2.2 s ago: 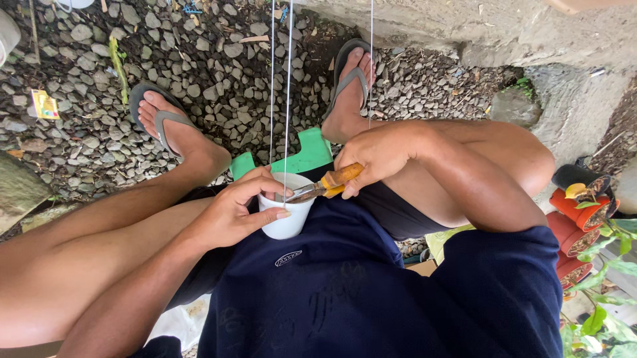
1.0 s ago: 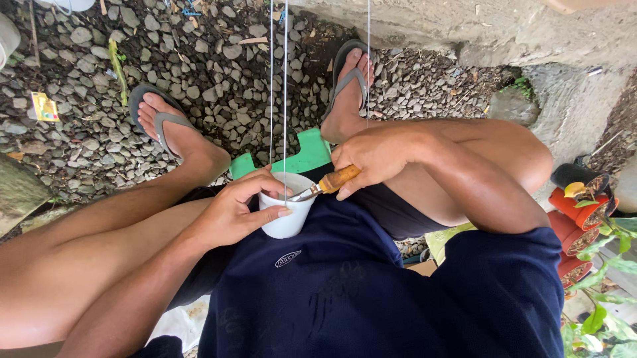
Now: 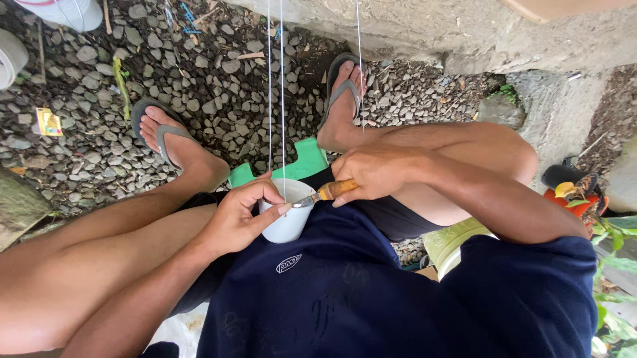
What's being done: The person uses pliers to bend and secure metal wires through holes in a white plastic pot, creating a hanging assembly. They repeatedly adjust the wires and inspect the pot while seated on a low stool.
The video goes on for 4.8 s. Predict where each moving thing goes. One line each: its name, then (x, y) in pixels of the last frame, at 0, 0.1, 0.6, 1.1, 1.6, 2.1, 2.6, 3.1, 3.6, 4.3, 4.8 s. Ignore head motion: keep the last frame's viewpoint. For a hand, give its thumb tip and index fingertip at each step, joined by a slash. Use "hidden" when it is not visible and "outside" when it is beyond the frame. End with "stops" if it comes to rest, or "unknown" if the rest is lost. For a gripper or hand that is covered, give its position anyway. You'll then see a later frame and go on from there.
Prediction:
yellow-handled pliers: (326, 192) (325, 192) (334, 184) (331, 192) (330, 194) (329, 194) (329, 194) (330, 194) (328, 197) (342, 185) (331, 189)
left hand: (284, 210)/(279, 207) (284, 209)/(279, 206) (284, 208)/(281, 202) (286, 207)/(287, 201) (286, 204)/(287, 199) stops
right hand: (338, 210)/(350, 197) (336, 207)/(343, 196) (356, 201)/(351, 191) (353, 208)/(338, 203) (350, 211)/(344, 201) (350, 210)/(345, 200) (349, 208)/(345, 201) (350, 211)/(344, 200) (346, 211)/(346, 198) (368, 197)/(348, 193) (356, 200)/(342, 199)

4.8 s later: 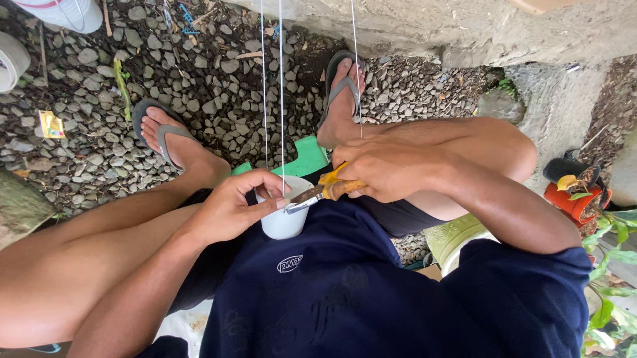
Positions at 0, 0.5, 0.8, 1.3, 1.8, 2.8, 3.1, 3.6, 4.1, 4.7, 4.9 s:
yellow-handled pliers: (327, 187) (326, 189) (326, 191) (327, 190) (327, 189) outside (329, 139) outside outside outside outside
small white plastic pot: (285, 211) (285, 211) (285, 211) (285, 210) (285, 210) (279, 197) (278, 192) (279, 191) (282, 192) stops
three-strand metal wire hanger: (282, 97) (277, 95) (276, 92) (277, 88) (278, 81) outside outside outside outside outside outside
left hand: (283, 205)/(285, 194) (283, 203)/(282, 193) (282, 201)/(280, 193) (284, 202)/(282, 193) (284, 200)/(282, 192) (275, 178)/(276, 171) (277, 173)/(276, 167) (276, 169)/(275, 165) (280, 171)/(280, 167) (283, 173)/(283, 167) (283, 175)/(283, 169)
right hand: (353, 197)/(339, 196) (349, 199)/(342, 192) (344, 207)/(340, 194) (346, 201)/(344, 193) (346, 197)/(342, 191) (423, 20)/outside (329, 175)/(343, 160) unknown

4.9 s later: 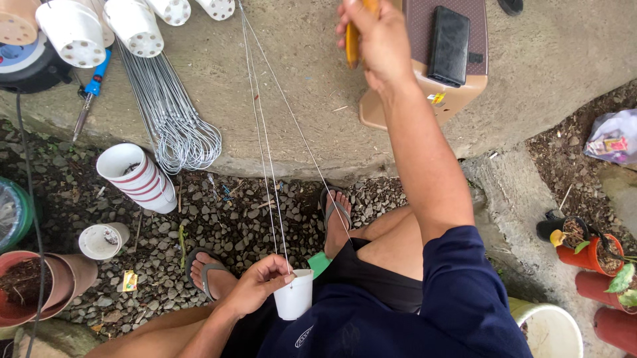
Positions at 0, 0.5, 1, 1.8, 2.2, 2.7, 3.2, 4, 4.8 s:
yellow-handled pliers: (355, 22) (321, 99) (330, 254) (318, 273) (322, 268) (318, 274) stops
three-strand metal wire hanger: (266, 135) (259, 129) (278, 213) (276, 222) stops
left hand: (290, 278)/(290, 274) (289, 275)/(289, 270) (290, 292)/(289, 284) (286, 294)/(286, 283) (287, 294)/(288, 285) stops
right hand: outside/(347, 13) (313, 105)/(318, 118) (345, 262)/(342, 255) (333, 278)/(328, 273) (339, 272)/(339, 269) (336, 278)/(328, 281) (338, 282)/(334, 275) (340, 279)/(337, 274) (336, 284)/(329, 284)

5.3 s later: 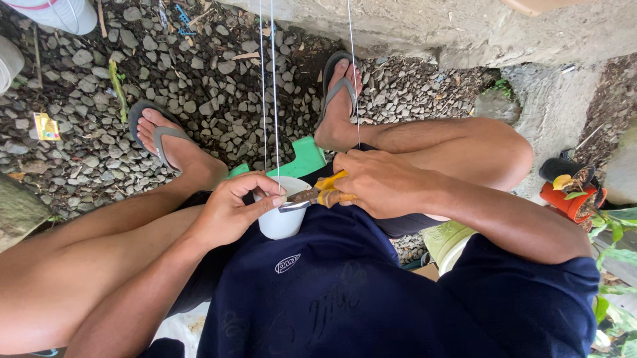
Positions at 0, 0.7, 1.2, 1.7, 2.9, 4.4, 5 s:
yellow-handled pliers: (323, 192) (334, 176) (322, 183) (322, 179) (322, 184) (323, 191) (322, 195)
right hand: (343, 208)/(335, 198) (356, 191)/(349, 183) (342, 197)/(340, 186) (342, 195)/(341, 182) (335, 201)/(346, 187) (349, 201)/(337, 196) (342, 212)/(333, 199)

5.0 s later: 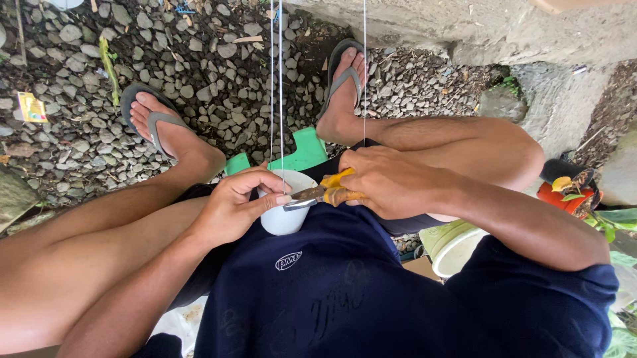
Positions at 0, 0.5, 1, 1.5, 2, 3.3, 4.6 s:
three-strand metal wire hanger: (282, 94) (284, 93) (287, 93) (286, 93) (290, 92) (290, 91) (298, 93)
left hand: (283, 199)/(284, 193) (283, 199)/(286, 189) (281, 199)/(288, 188) (284, 200)/(288, 189) (284, 199)/(291, 188) (285, 199)/(292, 185) (291, 211)/(294, 194)
right hand: (349, 208)/(340, 194) (348, 209)/(346, 193) (348, 204)/(343, 192) (349, 204)/(346, 194) (350, 204)/(346, 194) (350, 201)/(345, 188) (359, 201)/(356, 190)

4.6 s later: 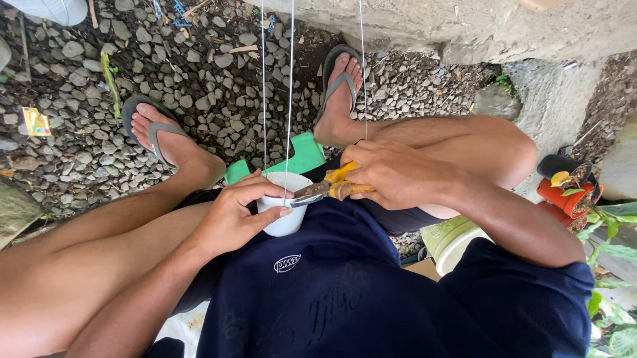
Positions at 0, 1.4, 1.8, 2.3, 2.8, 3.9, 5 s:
three-strand metal wire hanger: (290, 96) (282, 95) stops
left hand: (286, 213)/(289, 196) (285, 205)/(280, 196) stops
right hand: (353, 201)/(350, 190) (354, 197)/(345, 193) (347, 202)/(338, 199) (347, 204)/(342, 192) (345, 204)/(342, 193) (345, 210)/(333, 199) (347, 201)/(342, 193)

